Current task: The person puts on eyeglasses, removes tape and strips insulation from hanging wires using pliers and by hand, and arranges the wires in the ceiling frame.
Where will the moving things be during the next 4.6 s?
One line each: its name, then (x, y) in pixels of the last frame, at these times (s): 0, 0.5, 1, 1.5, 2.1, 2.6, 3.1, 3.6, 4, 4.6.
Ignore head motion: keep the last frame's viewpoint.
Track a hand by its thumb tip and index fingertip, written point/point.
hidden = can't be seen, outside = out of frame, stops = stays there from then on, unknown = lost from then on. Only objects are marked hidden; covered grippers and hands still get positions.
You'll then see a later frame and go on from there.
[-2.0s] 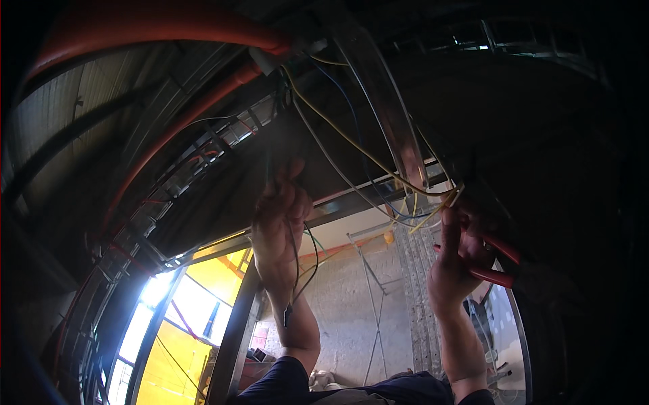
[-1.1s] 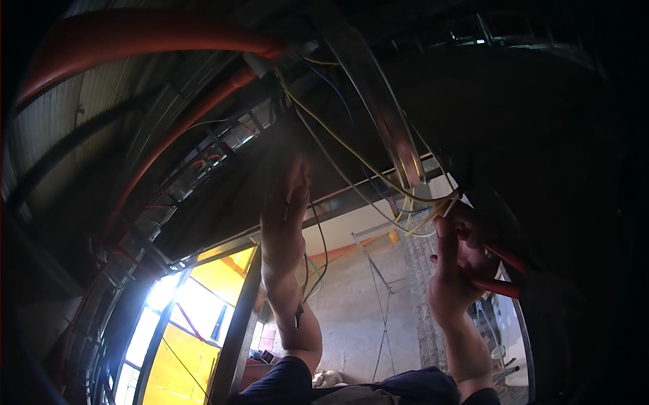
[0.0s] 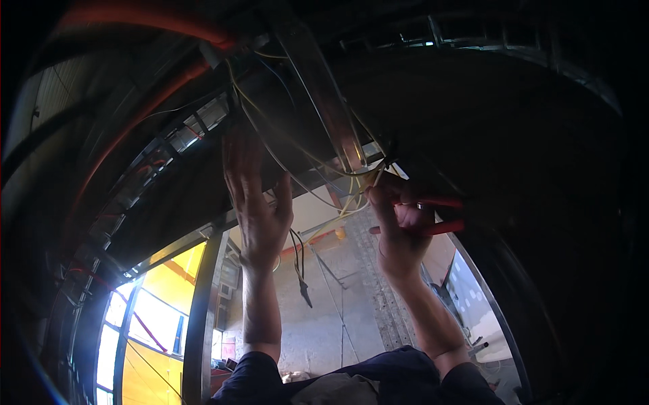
red-handled pliers: (458, 216) (474, 217) (535, 218) (450, 251) (415, 284) (444, 262) (445, 260) (456, 261) (463, 257) (459, 251)
yellow and white wire bundle: (337, 170) (336, 168) (358, 139) (320, 189) (289, 209) (318, 187) (322, 187) (329, 183) (333, 177) (334, 178)
strip of black electrical tape: (390, 155) (409, 131) (435, 97) (384, 183) (351, 209) (388, 184) (387, 181) (397, 179) (402, 177) (400, 172)
left hand: (286, 170)/(256, 135) (278, 185)/(280, 157) (250, 201)/(261, 185) (243, 206)/(256, 183) (231, 211)/(214, 180) (220, 206)/(231, 192) (229, 204)/(240, 195) (240, 209)/(250, 202) (232, 215)/(245, 209) (216, 218)/(233, 208)
right hand: (375, 196)/(392, 191) (380, 192)/(402, 180) (404, 168)/(446, 157) (354, 218)/(378, 217) (320, 237)/(347, 241) (348, 212)/(380, 221) (352, 210)/(380, 219) (358, 210)/(384, 218) (366, 205)/(397, 215) (366, 202)/(393, 211)

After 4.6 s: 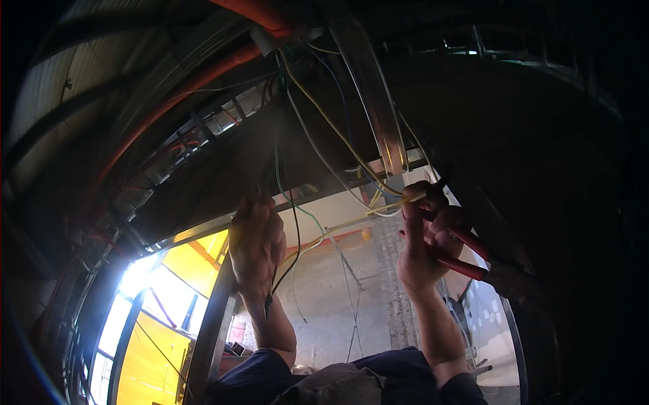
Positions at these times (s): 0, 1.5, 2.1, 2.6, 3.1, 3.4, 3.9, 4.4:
red-handled pliers: (489, 268) (487, 270) (490, 273) (478, 273) (455, 261) (449, 265) (453, 273) (404, 292)
yellow and white wire bundle: (377, 179) (369, 184) (391, 175) (384, 167) (372, 164) (370, 163) stops
single black wire: hidden hidden (273, 211) (266, 200) (262, 188) (259, 191) (258, 212) (269, 210)
strip of black electrical tape: (442, 181) (434, 187) (448, 170) (438, 160) (427, 160) (426, 161) (422, 153) (422, 153)
left hand: (253, 205)/(271, 197) (267, 215)/(279, 213) (274, 263)/(288, 251) (270, 251)/(287, 241) (276, 240)/(284, 247) (270, 239)/(279, 245) (256, 247)/(270, 248) (269, 245)/(281, 241)
right hand: (406, 207)/(432, 219) (402, 211)/(426, 220) (412, 205)/(437, 217) (408, 202)/(432, 210) (399, 217)/(416, 227) (396, 214)/(413, 224) (400, 214)/(412, 223) (340, 262)/(352, 265)

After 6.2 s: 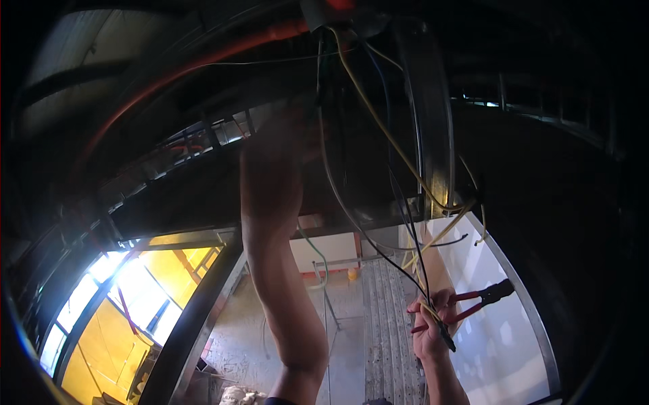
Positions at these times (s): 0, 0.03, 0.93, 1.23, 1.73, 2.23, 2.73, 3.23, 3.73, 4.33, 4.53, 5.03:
red-handled pliers: (479, 297) (479, 295) (469, 293) (468, 290) (464, 339) (499, 249) (509, 299) (499, 293) (518, 286) (541, 295) (589, 229) hidden
yellow and white wire bundle: (426, 189) (426, 189) (426, 189) (426, 189) (426, 189) (395, 226) (407, 237) (386, 232) (384, 237) (388, 230) stops
black and yellow wire bundle with taped end: (424, 294) (424, 292) (397, 324) (370, 323) stops
strip of black electrical tape: (476, 196) (476, 196) (476, 196) (476, 196) (476, 196) (439, 217) (455, 242) (436, 234) (439, 237) (433, 235) stops
left hand: (307, 124)/(307, 107) (313, 122)/(317, 108) (346, 231)/(350, 233) (362, 246)/(359, 235) (358, 270)/(339, 249) (355, 268)/(337, 251) (352, 268)/(339, 232) (348, 270)/(335, 237) (338, 253)/(334, 223) (330, 261)/(329, 247) (330, 262)/(327, 247) (341, 264)/(337, 249)
right hand: (423, 303)/(438, 304) (423, 303)/(438, 304) (405, 304)/(424, 302) (401, 306)/(419, 303) (409, 305)/(420, 312) (406, 246)/(434, 245) (410, 273)/(447, 276) (404, 271)/(438, 270) (421, 266)/(452, 267) (453, 283)/(472, 277) (515, 227)/(505, 264) (469, 15)/(468, 69)

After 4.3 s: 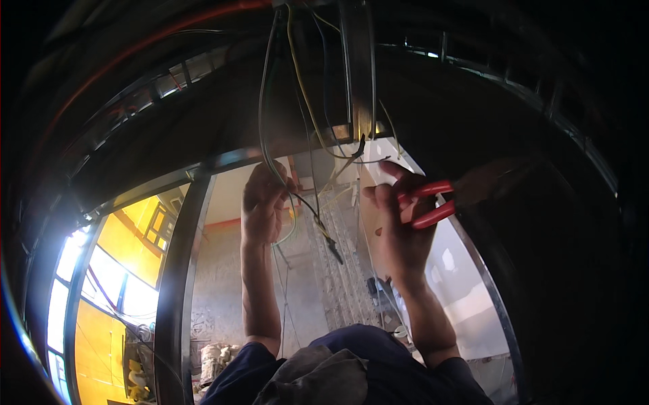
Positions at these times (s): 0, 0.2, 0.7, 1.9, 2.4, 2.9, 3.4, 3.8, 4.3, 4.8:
red-handled pliers: (453, 196) (476, 145) hidden hidden hidden hidden hidden hidden hidden hidden
yellow and white wire bundle: (326, 147) (326, 147) (326, 147) (326, 147) (333, 160) (338, 156) (324, 146) (313, 145) (305, 143) (298, 144)
strip of black electrical tape: (360, 148) (360, 148) (360, 148) (360, 148) (369, 159) (378, 171) (377, 159) (364, 162) (346, 167) (346, 156)
left hand: (282, 180)/(280, 169) (282, 181)/(278, 169) (291, 182)/(286, 170) (293, 186)/(287, 173) (292, 181)/(290, 163) (340, 191)/(322, 155) (352, 178)/(350, 171) (343, 177)/(344, 176) (334, 177)/(338, 176) (335, 177)/(336, 175)
right hand: (380, 184)/(395, 181) (412, 137)/(412, 164) (396, 8)/(389, 40) (523, 203)/(525, 173) (371, 183)/(371, 179) (382, 181)/(375, 175) (373, 185)/(379, 149) (380, 183)/(374, 158) (351, 173)/(343, 163) (349, 159)/(344, 153)

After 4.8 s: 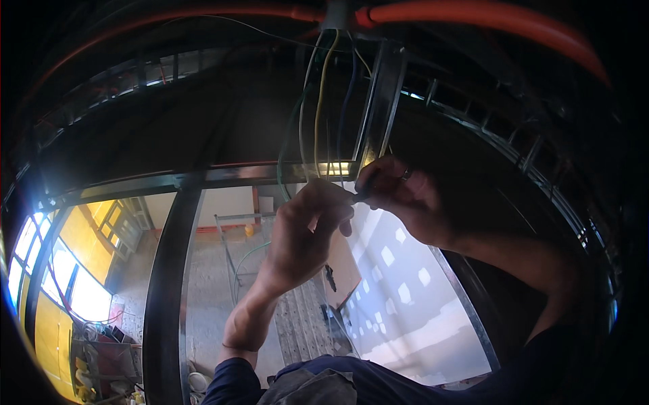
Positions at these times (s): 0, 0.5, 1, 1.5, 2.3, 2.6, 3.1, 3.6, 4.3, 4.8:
yellow and white wire bundle: (317, 171) (334, 173) (340, 178) (343, 179) (333, 174) (340, 177) (338, 186) (330, 178) (348, 185) (330, 182)
strip of black electrical tape: (362, 192) (383, 201) (387, 212) (386, 209) (385, 204) (390, 202) (389, 223) (388, 216) (413, 228) (399, 223)
left hand: (346, 212)/(349, 210) (367, 214)/(372, 207) (365, 217)/(372, 215) (372, 219)/(378, 210) (365, 210)/(370, 201) (370, 211)/(376, 204) (360, 229)/(367, 221) (357, 226)/(364, 222) (369, 232)/(377, 223) (357, 230)/(362, 223)
right hand: (368, 197)/(363, 189) (391, 217)/(386, 201) (394, 221)/(389, 208) (384, 207)/(391, 206) (396, 210)/(388, 201) (391, 218)/(395, 223) (406, 212)/(409, 212) (421, 204)/(423, 207) (526, 213)/(522, 223) (551, 179)/(543, 188)

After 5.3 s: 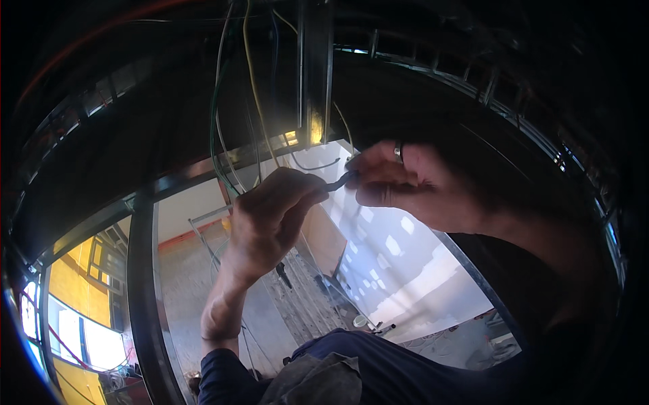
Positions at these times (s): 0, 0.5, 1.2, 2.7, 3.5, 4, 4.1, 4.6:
yellow and white wire bundle: (275, 159) (271, 163) (274, 163) (274, 163) (261, 157) (278, 141) (278, 141) (361, 128)
strip of black electrical tape: (343, 180) (350, 181) (350, 184) (336, 163) (425, 142) (414, 157) (412, 160) (414, 152)
left hand: (315, 197)/(320, 185) (311, 197)/(318, 187) (310, 196)/(315, 187) (312, 198)/(318, 190) (299, 190)/(303, 180) (312, 192)/(317, 159) (314, 193)/(318, 160) (420, 162)/(421, 151)
right hand: (363, 198)/(357, 167) (391, 208)/(378, 188) (372, 196)/(371, 197) (359, 121)/(343, 130) (430, 145)/(432, 143) (429, 161)/(428, 157) (421, 156)/(419, 152) (456, 177)/(431, 159)

